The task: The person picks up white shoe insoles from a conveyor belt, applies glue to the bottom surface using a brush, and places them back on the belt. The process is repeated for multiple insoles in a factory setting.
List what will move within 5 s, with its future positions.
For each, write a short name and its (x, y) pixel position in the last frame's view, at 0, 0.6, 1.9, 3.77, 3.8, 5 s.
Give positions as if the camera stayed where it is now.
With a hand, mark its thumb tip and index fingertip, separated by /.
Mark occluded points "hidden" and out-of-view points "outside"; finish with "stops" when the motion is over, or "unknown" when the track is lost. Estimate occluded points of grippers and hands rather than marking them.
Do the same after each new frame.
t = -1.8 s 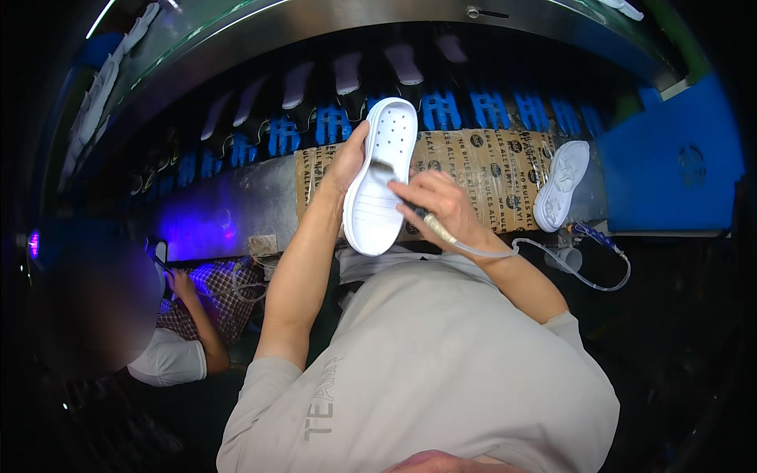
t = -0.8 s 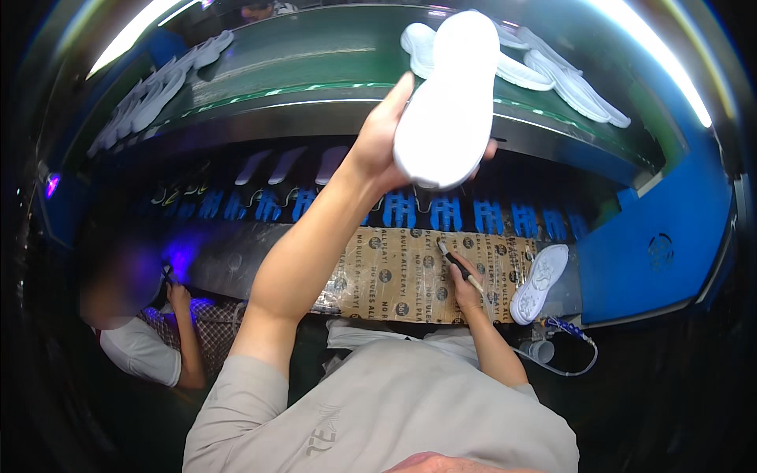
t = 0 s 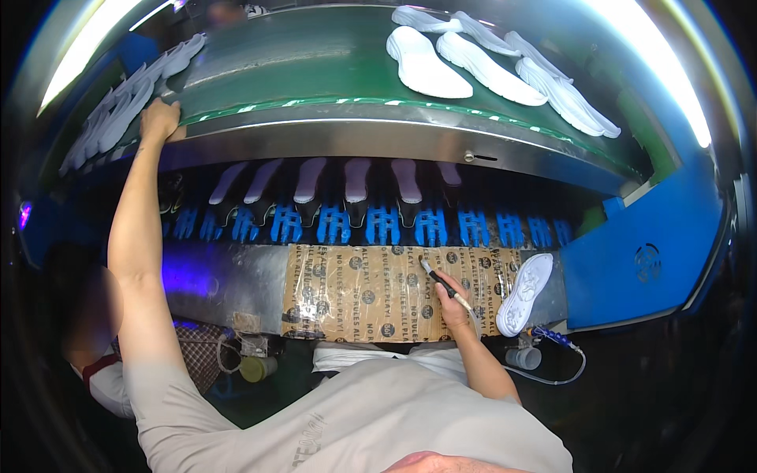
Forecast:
white shoe sole: hidden hidden (129, 108) (361, 303) (359, 302) (324, 243)
glue brush with hose: (445, 285) (438, 286) (448, 283) (380, 290) (381, 286) (380, 336)
left hand: (177, 102)/(162, 101) (376, 24)/(372, 16) (128, 136)/(108, 132) (322, 266)/(361, 258) (322, 265)/(362, 258) (281, 191)/(348, 198)
right hand: (436, 285)/(438, 274) (430, 288)/(430, 274) (441, 285)/(441, 273) (368, 299)/(359, 281) (369, 295)/(360, 277) (366, 350)/(351, 336)

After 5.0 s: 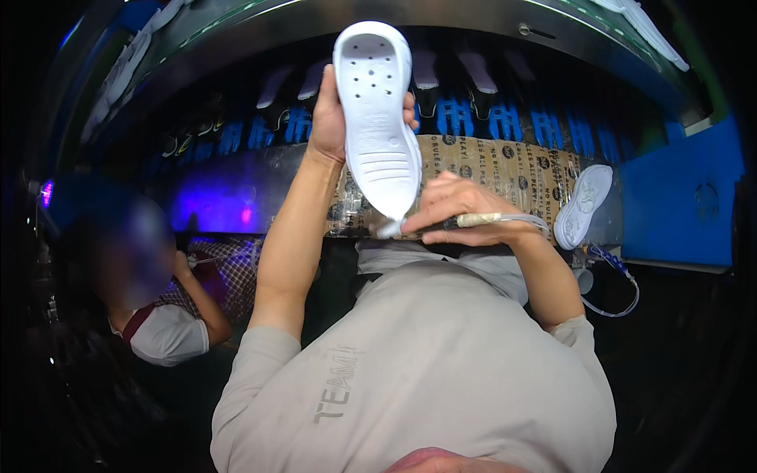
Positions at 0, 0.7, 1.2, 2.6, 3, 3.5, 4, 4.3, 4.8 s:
white shoe sole: (377, 118) (422, 156) (395, 162) (402, 166) (402, 167) (402, 168) outside outside outside
glue brush with hose: (440, 223) (451, 195) (476, 187) (429, 220) (422, 239) (440, 204) (510, 170) (496, 187) (482, 199)
left hand: (326, 66)/(404, 69) (462, 108)/(443, 129) (450, 115)/(429, 136) (457, 124)/(429, 145) (457, 124)/(429, 144) (398, 107)/(433, 123) outside outside outside
right hand: (424, 240)/(407, 223) (443, 210)/(426, 193) (466, 204)/(451, 185) (417, 232)/(399, 216) (412, 258)/(395, 240) (428, 208)/(422, 188) (501, 170)/(503, 152) (485, 186)/(487, 171) (474, 200)/(475, 182)

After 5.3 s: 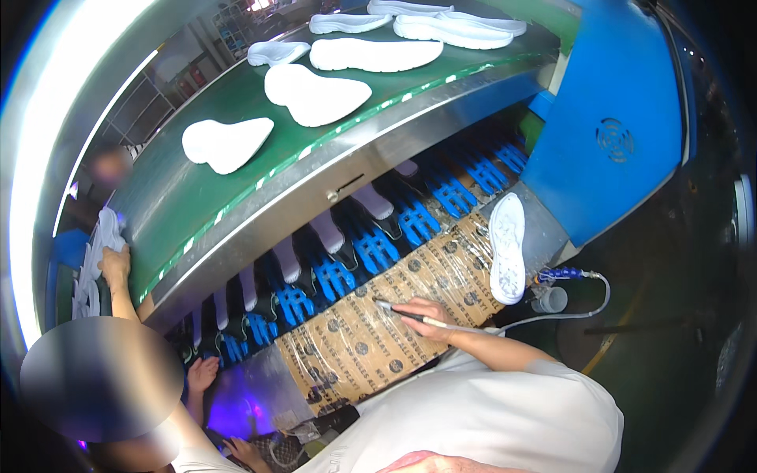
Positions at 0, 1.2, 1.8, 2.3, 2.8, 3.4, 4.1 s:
white shoe sole: (109, 234) (374, 371) (357, 356) (334, 351) (301, 335) (336, 304) (347, 330)
glue brush with hose: (412, 315) (387, 322) (364, 343) (366, 371) (384, 397) (369, 374) (382, 356)
left hand: (123, 245)/(109, 249) (324, 358)/(361, 336) (311, 345)/(341, 319) (286, 341)/(317, 316) (246, 335)/(283, 304) (291, 278)/(331, 273) (341, 299)/(345, 306)
right hand: (404, 319)/(395, 306) (382, 330)/(372, 320) (358, 358)/(342, 350) (356, 376)/(340, 370) (380, 412)/(360, 410) (372, 398)/(354, 391) (384, 374)/(364, 372)

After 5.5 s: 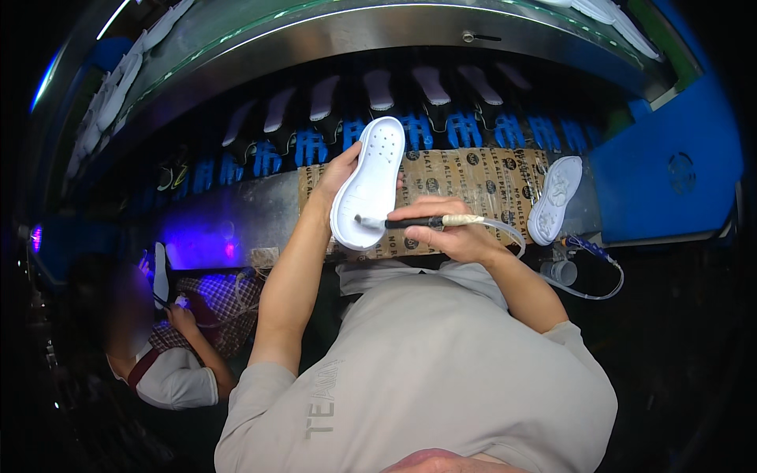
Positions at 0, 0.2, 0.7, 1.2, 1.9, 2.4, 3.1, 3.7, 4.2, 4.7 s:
white shoe sole: (369, 183) (357, 183) (425, 134) outside stops
white shoe sole: hidden hidden (97, 98) (97, 98) (116, 99) (174, 85) (364, 225) (357, 212) (326, 182) (321, 159)
glue brush with hose: (416, 221) (450, 171) (473, 194) (465, 187) (470, 190) (465, 183) (401, 183) (382, 217) (386, 249) (396, 252)
left hand: (362, 142)/(396, 150) (332, 175)/(372, 165) (369, 117)/(449, 121) outside (123, 113)/(108, 126) (143, 163)/(162, 135) (324, 196)/(375, 189) (319, 177)/(358, 162) (285, 157)/(337, 138) (283, 112)/(354, 111)
right hand: (408, 232)/(395, 214) (440, 178)/(434, 161) (458, 187)/(458, 175) (459, 189)/(458, 176) (462, 192)/(461, 179) (456, 187)/(454, 175) (390, 188)/(381, 177) (372, 225)/(356, 210) (373, 261)/(355, 249) (380, 271)/(364, 256)

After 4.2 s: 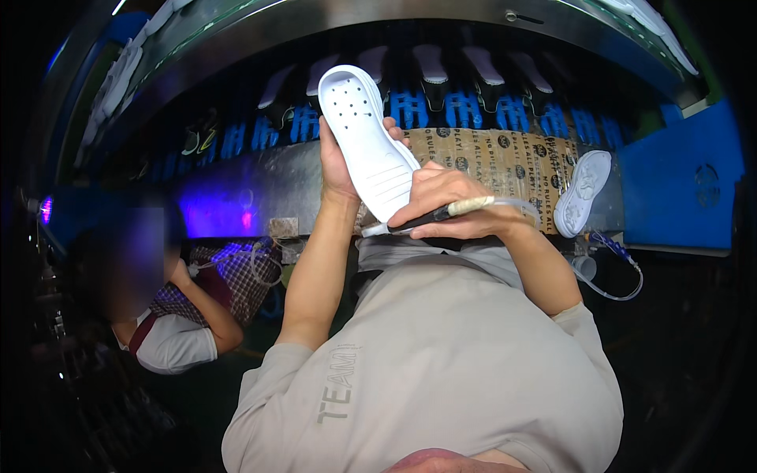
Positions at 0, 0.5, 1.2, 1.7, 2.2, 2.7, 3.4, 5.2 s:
white shoe sole: (369, 142) (369, 115) (401, 155) (387, 160) (375, 138) outside outside hidden
white shoe sole: hidden hidden hidden hidden hidden hidden outside (395, 188)
glue brush with hose: (426, 218) (436, 221) (448, 192) (482, 174) (523, 151) (491, 170) (475, 191) (424, 174)
left hand: (321, 116)/(379, 101) (326, 67)/(402, 73) (437, 105)/(425, 125) (426, 107)/(407, 130) (380, 72)/(394, 92) outside (173, 21)/(160, 15) (354, 147)/(397, 137)
right hand: (410, 229)/(393, 215) (417, 240)/(402, 223) (441, 207)/(422, 191) (465, 191)/(447, 172) (510, 166)/(501, 140) (479, 173)/(477, 160) (464, 194)/(462, 178) (413, 182)/(402, 165)

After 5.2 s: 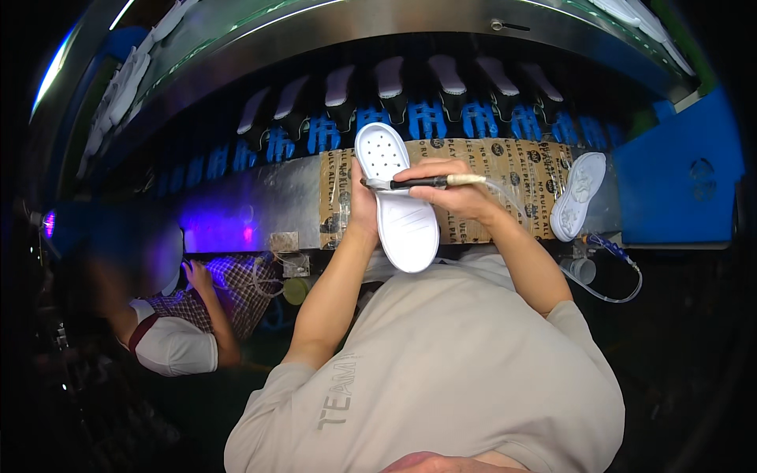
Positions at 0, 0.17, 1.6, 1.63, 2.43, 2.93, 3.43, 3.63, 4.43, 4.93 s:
white shoe sole: (396, 197) (397, 194) (409, 148) (411, 152) (385, 183) (367, 185) (387, 179) (373, 171) outside outside
glue brush with hose: (422, 182) (422, 184) (438, 225) (433, 214) (457, 199) (476, 181) (426, 205) (448, 171) (486, 177) (489, 179)
left hand: (356, 158)/(397, 148) (352, 152)/(396, 141) (421, 80)/(435, 103) (429, 84)/(433, 107) (423, 127)/(417, 150) (399, 129)/(398, 155) (381, 124)/(417, 136) (357, 127)/(398, 129) outside (241, 2)/(216, 2)
right hand: (412, 189)/(401, 173) (411, 193)/(399, 176) (420, 241)/(404, 221) (421, 237)/(405, 215) (447, 216)/(429, 199) (463, 199)/(445, 182) (412, 215)/(403, 195) (436, 178)/(428, 159) (476, 178)/(477, 166) (481, 181)/(480, 169)

